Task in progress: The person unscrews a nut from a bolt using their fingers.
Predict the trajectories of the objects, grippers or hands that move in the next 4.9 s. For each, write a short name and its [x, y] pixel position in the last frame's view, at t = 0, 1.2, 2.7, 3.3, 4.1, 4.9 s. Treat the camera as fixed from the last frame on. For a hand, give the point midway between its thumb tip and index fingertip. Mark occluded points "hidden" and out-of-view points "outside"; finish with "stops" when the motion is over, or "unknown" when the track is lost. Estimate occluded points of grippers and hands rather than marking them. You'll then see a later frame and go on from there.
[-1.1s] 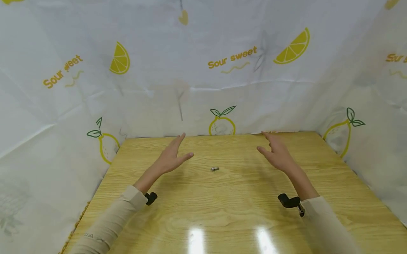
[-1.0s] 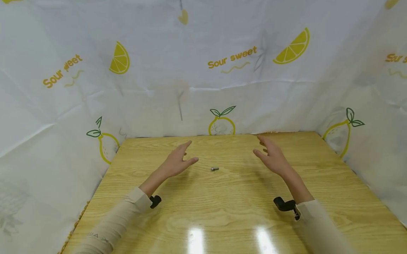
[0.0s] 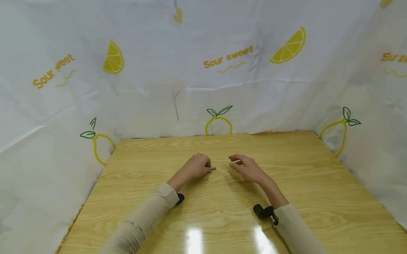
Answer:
silver metal bolt: [213, 169] [220, 156] [218, 157] [219, 155] stops
left hand: [216, 171] [222, 159] [225, 159] [225, 156] stops
right hand: [234, 161] [229, 151] [225, 158] stops

